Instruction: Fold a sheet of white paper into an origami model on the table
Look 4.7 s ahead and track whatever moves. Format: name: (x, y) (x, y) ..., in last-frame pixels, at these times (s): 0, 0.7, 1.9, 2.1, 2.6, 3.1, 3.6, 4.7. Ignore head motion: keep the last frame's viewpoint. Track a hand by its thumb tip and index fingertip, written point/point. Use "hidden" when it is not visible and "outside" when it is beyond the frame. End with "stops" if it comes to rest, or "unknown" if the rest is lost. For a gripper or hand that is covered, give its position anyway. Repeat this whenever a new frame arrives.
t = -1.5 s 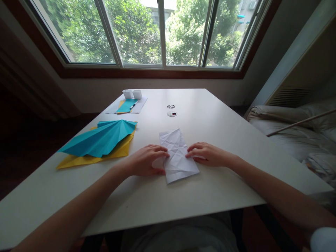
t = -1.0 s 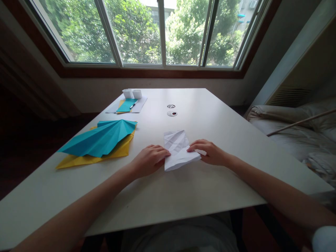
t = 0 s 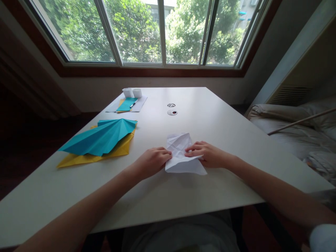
creased white paper sheet: (182, 155) (181, 148) (182, 158) (182, 158) (183, 162) (183, 163) (183, 164) (180, 162)
left hand: (169, 160)/(173, 162) (170, 153)/(166, 144) (170, 147)/(171, 142) (170, 147)/(171, 141) (170, 149)/(174, 148) (173, 151)/(176, 153) (176, 151)/(173, 155) (176, 178)/(176, 150)
right hand: (194, 161)/(185, 158) (191, 154)/(188, 149) (192, 146)/(187, 139) (193, 144)/(187, 139) (190, 147)/(185, 146) (187, 150)/(182, 151) (181, 152)/(184, 153) (182, 177)/(183, 153)

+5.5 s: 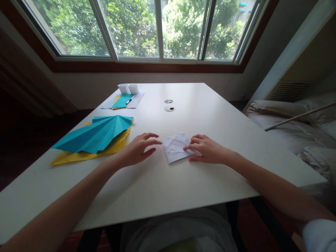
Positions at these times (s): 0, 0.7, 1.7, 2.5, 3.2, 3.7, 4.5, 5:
creased white paper sheet: (177, 148) (177, 147) (175, 149) (174, 136) (178, 147) (179, 158) (175, 150) (179, 145)
left hand: (157, 151)/(164, 146) (165, 158)/(170, 155) (173, 161)/(172, 152) (161, 140)/(161, 142) (154, 137)/(159, 137) (156, 147)/(158, 143) (159, 167)/(165, 144) (156, 152)/(160, 147)
right hand: (190, 161)/(184, 152) (191, 162)/(184, 148) (187, 154)/(183, 148) (186, 157)/(185, 147) (200, 131)/(197, 129) (204, 135)/(199, 138) (198, 149)/(190, 142) (203, 159)/(192, 137)

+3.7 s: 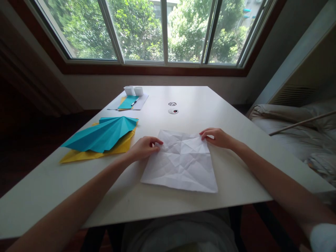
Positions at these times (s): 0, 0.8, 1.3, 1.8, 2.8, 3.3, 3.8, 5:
creased white paper sheet: (182, 160) (179, 152) (182, 148) (185, 139) (189, 143) (195, 141) (193, 143) (190, 145)
left hand: (160, 149)/(162, 144) (163, 168)/(168, 146) (160, 153)/(164, 148) (165, 154)/(173, 150) (168, 156)/(169, 159) (165, 151)/(168, 144) (166, 160)/(174, 151) (185, 184)/(186, 163)
right hand: (207, 138)/(202, 141) (202, 152)/(193, 144) (206, 162)/(195, 140) (203, 151)/(208, 155) (210, 152)/(200, 149) (210, 143)/(209, 147) (205, 142)/(199, 131) (187, 135)/(187, 129)

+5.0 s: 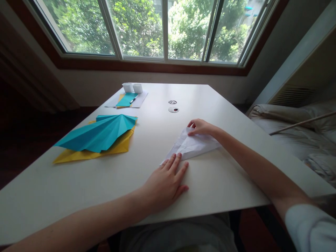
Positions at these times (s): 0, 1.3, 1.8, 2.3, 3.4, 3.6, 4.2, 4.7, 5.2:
creased white paper sheet: (192, 145) (199, 160) (195, 151) (194, 149) (196, 147) (197, 146) stops
left hand: (187, 186)/(188, 164) (173, 157)/(172, 155) (162, 137)/(158, 134) (158, 131)/(155, 130) (160, 135)/(157, 132) (161, 135)/(157, 131) (159, 133)/(156, 131) (158, 133)/(156, 128) (158, 131)/(155, 128)
right hand: (188, 135)/(188, 129) (194, 145)/(192, 139) (197, 132)/(196, 132) (199, 130)/(198, 127) (202, 127)/(201, 126) (203, 127)/(202, 125) (204, 125)/(204, 124) stops

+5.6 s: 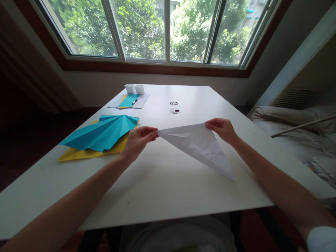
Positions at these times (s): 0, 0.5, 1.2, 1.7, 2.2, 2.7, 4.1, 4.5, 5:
creased white paper sheet: (198, 145) (199, 146) (199, 151) (196, 156) (197, 157) (196, 159) (201, 165) (191, 157) (195, 160)
left hand: (159, 132)/(157, 130) (161, 134)/(158, 133) (166, 141)/(164, 139) (163, 145)/(164, 146) (161, 147)/(170, 150) (163, 152)/(172, 154) (160, 156)/(171, 152) stops
right hand: (206, 126)/(205, 124) (205, 128)/(203, 123) (203, 130)/(201, 127) (198, 137)/(196, 137) (195, 140)/(192, 138) (195, 141)/(191, 144) (183, 172)/(187, 157) (196, 181)/(199, 164) (214, 192)/(214, 172)

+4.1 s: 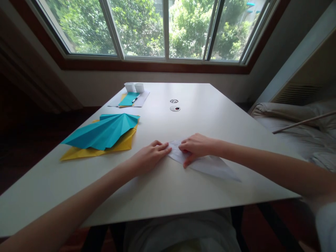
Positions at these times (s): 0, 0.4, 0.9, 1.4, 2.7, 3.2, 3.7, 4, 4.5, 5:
creased white paper sheet: (202, 162) (193, 154) (197, 157) (199, 157) (188, 146) (189, 145) (196, 141) (196, 141) (189, 146) (190, 141)
left hand: (161, 154)/(173, 150) (161, 154)/(172, 150) (160, 153)/(172, 149) (160, 153)/(173, 150) (179, 170)/(177, 151) (165, 156)/(162, 144) (165, 154)/(163, 147) (164, 152)/(163, 147) (164, 152)/(163, 148) (164, 146)/(163, 141)
right hand: (185, 169)/(188, 154) (197, 177)/(201, 161) (216, 188)/(216, 169) (233, 200)/(224, 173) (205, 169)/(192, 158) (205, 169)/(192, 159) (174, 161)/(169, 146) (170, 157)/(166, 140) (191, 151)/(191, 135) (202, 143)/(200, 135)

